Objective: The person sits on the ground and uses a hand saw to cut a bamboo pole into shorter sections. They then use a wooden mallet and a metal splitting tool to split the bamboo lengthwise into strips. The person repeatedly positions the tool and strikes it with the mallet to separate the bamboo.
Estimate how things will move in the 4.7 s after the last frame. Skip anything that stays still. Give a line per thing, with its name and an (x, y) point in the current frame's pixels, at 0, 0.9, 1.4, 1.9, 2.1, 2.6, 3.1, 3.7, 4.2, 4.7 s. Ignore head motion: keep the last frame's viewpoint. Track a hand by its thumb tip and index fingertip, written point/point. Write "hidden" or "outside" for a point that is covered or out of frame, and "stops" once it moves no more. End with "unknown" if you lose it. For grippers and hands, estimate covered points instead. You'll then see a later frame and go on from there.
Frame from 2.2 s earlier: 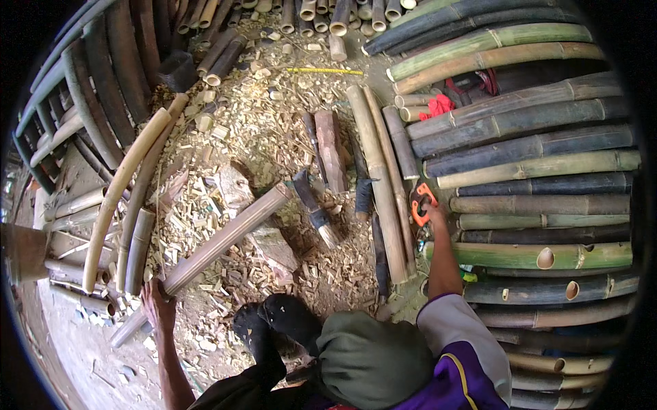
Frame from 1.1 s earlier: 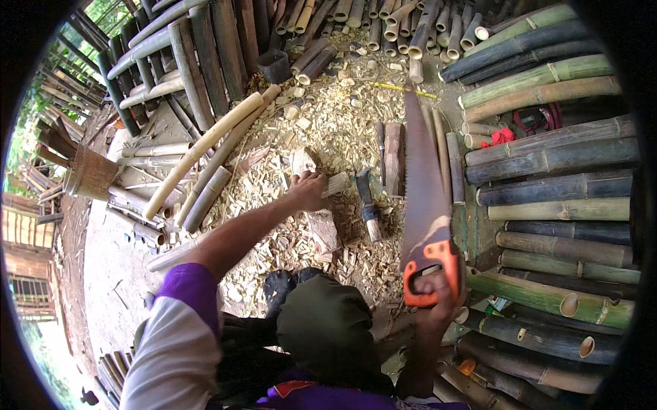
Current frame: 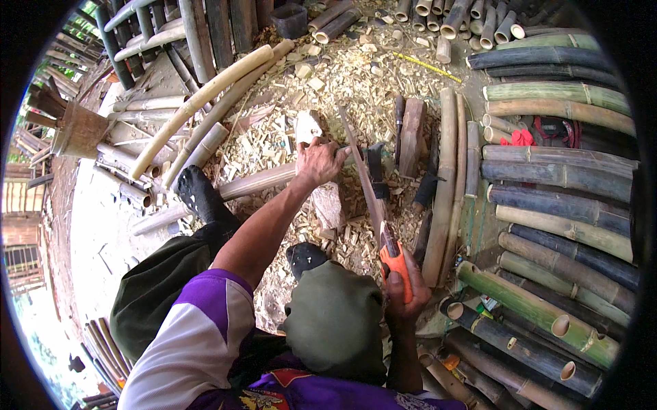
hand saw with orange handle: (376, 208) (369, 170) (353, 157) (363, 206) (368, 186) (356, 167) (362, 197) (378, 234) (364, 186) (359, 188)
left hand: (350, 151)/(336, 152) (350, 173)/(342, 154) (330, 168)/(329, 155) (331, 169)/(330, 155) (338, 170)/(339, 158) (332, 165)/(329, 151) (330, 165)/(329, 155) (340, 170)/(337, 161) stops
right hand: (395, 273)/(404, 250) (379, 215)/(385, 200) (366, 196)/(372, 181) (377, 258)/(383, 239) (378, 231)/(385, 215) (356, 191)/(364, 173) (362, 228)/(365, 217) (381, 271)/(388, 254) (375, 232)/(378, 218) (371, 229)/(376, 214)

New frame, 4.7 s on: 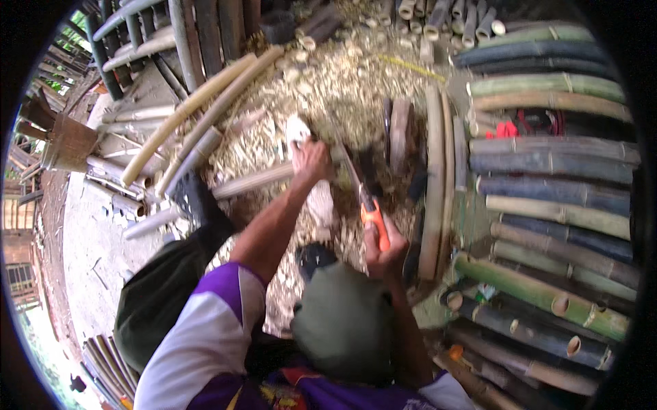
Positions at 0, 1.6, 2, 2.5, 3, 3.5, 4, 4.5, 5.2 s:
hand saw with orange handle: (356, 184) (364, 186) (376, 245) (372, 210) (493, 205) (495, 199) (477, 203) (456, 207) (456, 207)
brown streaked bamboo pole: (236, 186) (230, 189) (230, 190) (230, 187) (220, 188) (240, 184) (219, 196) (160, 161) (315, 58)
left hand: (333, 166)/(327, 152) (325, 171)/(321, 161) (329, 173)/(325, 161) (323, 165)/(319, 155) (326, 165)/(322, 138) (183, 182)/(177, 170) (228, 196)/(238, 201) (218, 161)/(215, 158) (168, 147)/(160, 127)
right hand: (371, 224)/(374, 209) (360, 228)/(364, 226) (366, 260)/(371, 252) (366, 237)/(368, 232) (447, 265)/(456, 241) (479, 211)/(482, 205) (461, 218)/(469, 212) (283, 194)/(276, 145) (294, 150)/(310, 128)

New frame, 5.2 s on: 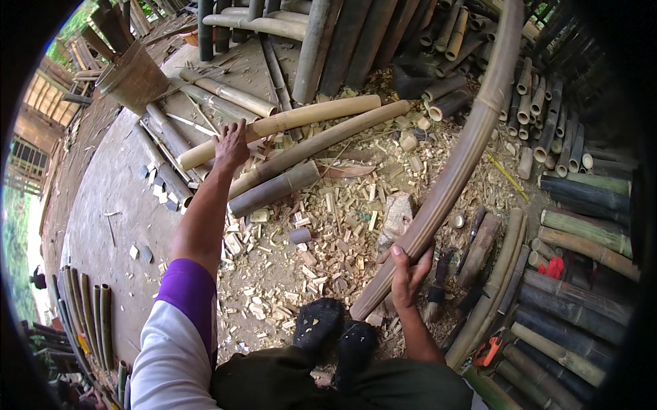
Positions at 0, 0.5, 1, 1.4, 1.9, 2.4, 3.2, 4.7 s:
hand saw with orange handle: (496, 341) (496, 341) (496, 341) (500, 333) (502, 330) (514, 344) (455, 346) (476, 310)
brown streaked bamboo pole: (462, 164) (422, 153) (409, 141) stops
yellow bamboo pole: (279, 123) (291, 137) (352, 260) (351, 251) (340, 247) (343, 250) (339, 246) (346, 244)
left hand: (248, 149)/(247, 124) (252, 161)/(248, 147) (292, 264)/(296, 243) (337, 269)/(345, 238) (327, 258)/(332, 232) (412, 266)/(414, 231) (435, 248)/(414, 240) (412, 253)/(413, 245)
right hand: (401, 247)/(421, 227) (406, 177)/(417, 176) (451, 324)/(467, 321) (487, 347)/(489, 350) (491, 347)/(491, 348) (479, 375)/(476, 371) (427, 384)/(433, 363) (445, 334)/(448, 321)

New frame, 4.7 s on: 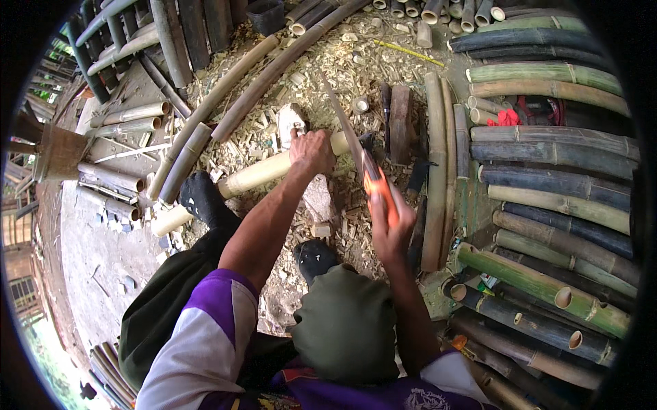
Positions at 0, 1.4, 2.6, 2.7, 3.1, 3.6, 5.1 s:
hand saw with orange handle: (358, 156) (360, 159) (437, 224) (429, 220) (415, 220) (383, 193) (347, 165)
yellow bamboo pole: (251, 176) (251, 177) (207, 56) (243, 67) (243, 178) (236, 183) (236, 185)
left hand: (323, 156)/(322, 148) (321, 156)/(323, 148) (220, 75)/(202, 61) (234, 104)/(221, 82) (236, 192)/(236, 180) (334, 156)/(323, 127) (327, 156)/(323, 148)
right hand: (379, 211)/(378, 198) (373, 198)/(379, 178) (461, 287)/(454, 267) (459, 283)/(447, 266) (451, 280)/(443, 265) (426, 271)/(420, 256) (380, 209)/(378, 197)

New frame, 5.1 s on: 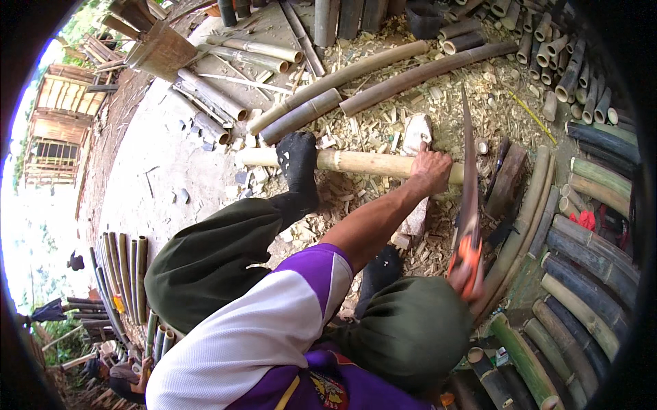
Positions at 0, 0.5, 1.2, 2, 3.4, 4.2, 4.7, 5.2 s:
hand saw with orange handle: (469, 200) (469, 195) (454, 245) (465, 226) (499, 232) stops
yellow bamboo pole: (347, 161) (360, 161) (356, 160) (356, 158) (349, 154) (349, 165) (376, 81) (361, 64)
left hand: (441, 180)/(440, 170) (437, 176)/(438, 166) (437, 176)/(439, 167) (437, 173)/(440, 168) (434, 175)/(435, 149) (340, 164)/(348, 173) (371, 92)/(363, 81) (337, 91)/(336, 74)
right hand: (472, 251)/(473, 240) (470, 244)/(476, 231) (455, 271)/(465, 257) (468, 270)/(477, 256) (468, 281)/(494, 271) (471, 165)/(466, 166) (425, 227)/(433, 193) (401, 217)/(411, 195)

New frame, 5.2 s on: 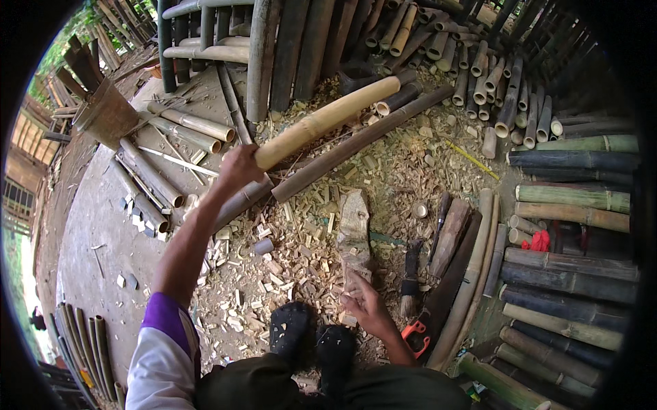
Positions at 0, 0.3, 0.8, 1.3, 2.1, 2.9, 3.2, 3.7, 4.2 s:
yellow bamboo pole: (287, 141) (269, 138) (277, 124) stops
pale greenish-tan bamboo pole: (471, 277) (471, 277) (471, 277) (469, 290) (386, 225) (294, 251) stops
left hand: (264, 176)/(262, 156) (240, 169)/(237, 151) (288, 235)/(289, 212) (333, 296)/(340, 282) (384, 235)/(376, 219) (274, 265)/(282, 240) (275, 263)/(278, 240) (279, 269)/(277, 242) (284, 266)/(285, 238)
right hand: (341, 299)/(349, 275) (328, 308)/(332, 284) (463, 291)/(470, 290) (454, 309)/(471, 303) (353, 271)/(364, 255) (377, 314)/(380, 306) (396, 345)/(409, 338) (393, 349)/(407, 339) (400, 345)/(409, 335)

